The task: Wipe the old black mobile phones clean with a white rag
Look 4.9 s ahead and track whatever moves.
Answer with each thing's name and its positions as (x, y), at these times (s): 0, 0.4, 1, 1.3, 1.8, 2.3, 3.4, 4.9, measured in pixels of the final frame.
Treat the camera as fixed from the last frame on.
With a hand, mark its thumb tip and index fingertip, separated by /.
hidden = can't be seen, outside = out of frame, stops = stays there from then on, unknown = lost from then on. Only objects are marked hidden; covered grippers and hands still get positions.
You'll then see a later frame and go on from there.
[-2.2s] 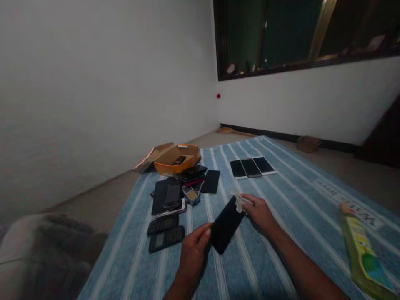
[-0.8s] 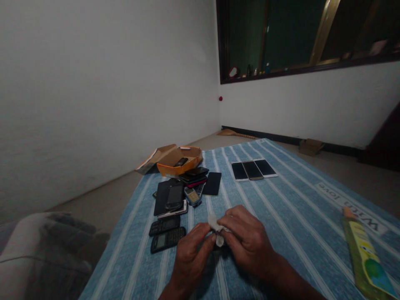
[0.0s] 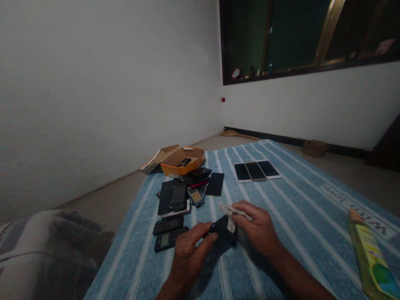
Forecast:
black smartphone: (224, 232) (225, 219) (225, 226) (228, 227) (232, 217) (228, 227) stops
white rag: (230, 217) (234, 207) (226, 210) (230, 212) (237, 199) (226, 213) stops
left hand: (216, 233)/(219, 232) (221, 220)/(226, 216) (224, 212)/(230, 210) (226, 214)/(232, 215) (228, 214)/(234, 217) (227, 215)/(233, 221) (227, 215)/(232, 209) (229, 212)/(227, 211)
right hand: (232, 215)/(227, 217) (236, 205)/(232, 206) (229, 206)/(221, 203) (231, 208)/(224, 211) (240, 196)/(234, 197) (232, 213)/(221, 212) (231, 214)/(227, 218) (231, 212)/(229, 216)

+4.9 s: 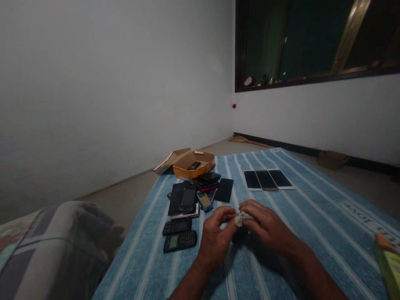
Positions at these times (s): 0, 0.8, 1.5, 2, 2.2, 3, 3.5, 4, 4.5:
black smartphone: (239, 232) (240, 225) (237, 225) (240, 224) (240, 222) (239, 226) (240, 224) (241, 219) (239, 224)
white rag: (240, 219) (246, 211) (235, 208) (246, 213) (248, 209) (242, 215) (245, 212) (252, 216) (244, 210)
left hand: (241, 218)/(238, 217) (235, 215)/(239, 214) stops
right hand: (243, 219)/(240, 223) (246, 209)/(240, 207) (242, 211)/(235, 210) (249, 207)/(242, 209) (250, 202)/(245, 209) (247, 210)/(241, 212) (248, 206)/(241, 207) (253, 198)/(250, 211) (248, 204)/(241, 206)

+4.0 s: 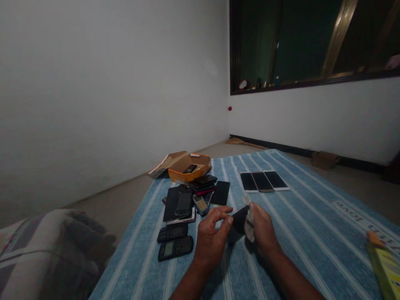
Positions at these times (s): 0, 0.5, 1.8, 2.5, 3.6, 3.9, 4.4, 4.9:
black smartphone: (238, 223) (236, 228) (238, 223) (234, 237) (236, 239) (238, 233) (238, 232) (238, 244)
white rag: (249, 220) (240, 214) (250, 214) (234, 219) (236, 220) (241, 216) (241, 215) (237, 221)
left hand: (230, 218)/(233, 223) (232, 219)/(234, 223) (230, 219)/(233, 224) (233, 220)/(236, 225) (234, 221)/(236, 227) (234, 221)/(238, 225) (234, 221)/(239, 222) (234, 227)/(239, 230)
right hand: (249, 202)/(247, 215) (244, 207)/(238, 210) (254, 202)/(248, 210) (239, 216)/(233, 216) (240, 213)/(234, 218) (244, 209)/(236, 212) (244, 205)/(240, 214) (242, 211)/(239, 224)

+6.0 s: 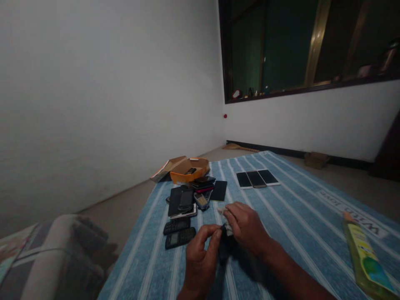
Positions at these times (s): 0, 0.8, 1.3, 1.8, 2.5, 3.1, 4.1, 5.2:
black smartphone: (224, 242) (232, 249) hidden hidden hidden (224, 245) stops
white rag: (226, 223) (222, 205) (216, 214) (216, 220) (218, 224) (220, 226) stops
left hand: (220, 232)/(224, 234) (228, 240)/(233, 241) (225, 241)/(232, 245) (224, 240)/(230, 249) (225, 240)/(226, 229) (219, 233)/(221, 228) (219, 229)/(221, 242) (221, 226)/(225, 240)
right hand: (225, 211)/(224, 220) (229, 213)/(221, 214) (223, 217)/(217, 225) (222, 219)/(217, 227) (217, 222)/(223, 234) (224, 225)/(215, 224) (222, 229)/(217, 228) (223, 229)/(221, 232)

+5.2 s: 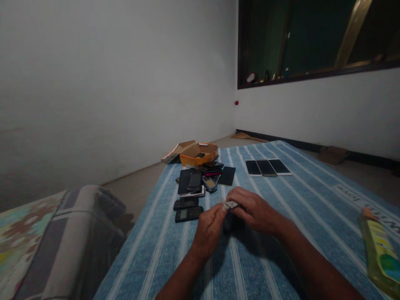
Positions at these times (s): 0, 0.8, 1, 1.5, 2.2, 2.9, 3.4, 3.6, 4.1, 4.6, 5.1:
black smartphone: (230, 220) (234, 219) (234, 220) (235, 220) (236, 216) (234, 221) (237, 220) (237, 220) (237, 224) (238, 219) (238, 225)
white rag: (229, 205) (234, 201) (233, 202) (235, 202) (244, 198) (233, 206) (239, 206) (239, 207) (239, 210) (245, 207) (240, 211)
left hand: (228, 205)/(231, 218) (231, 201)/(231, 216) (230, 201)/(231, 218) (229, 203)/(237, 212) (228, 201)/(237, 210) (231, 202)/(240, 202) (232, 203)/(241, 214) (233, 203)/(241, 202) (234, 206)/(244, 200) (233, 205)/(243, 210) (235, 206)/(246, 206)
right hand: (230, 208)/(227, 210) (232, 205)/(230, 207) (232, 205)/(229, 209) (234, 204)/(231, 208) (243, 201)/(241, 205) (236, 209)/(227, 208) (238, 208)/(236, 213) (239, 208)/(232, 210) (235, 211)/(230, 216) (242, 209)/(239, 215) (237, 213)/(233, 217)

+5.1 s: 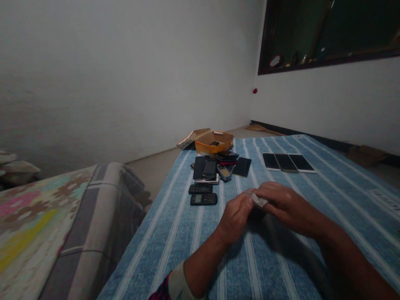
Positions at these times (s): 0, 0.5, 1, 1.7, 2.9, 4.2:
black smartphone: (256, 214) (258, 212) (257, 213) (258, 215) (250, 215) (252, 206)
left hand: (256, 195)/(266, 196) (255, 195)/(266, 198) (253, 196)/(263, 202) (256, 198)/(265, 205) (247, 199)/(253, 208) (248, 193)/(254, 199)
right hand: (256, 202)/(250, 206) (263, 202)/(255, 206) (263, 203)/(259, 210) (259, 204)/(258, 212) (254, 208)/(248, 214) (263, 204)/(255, 208)

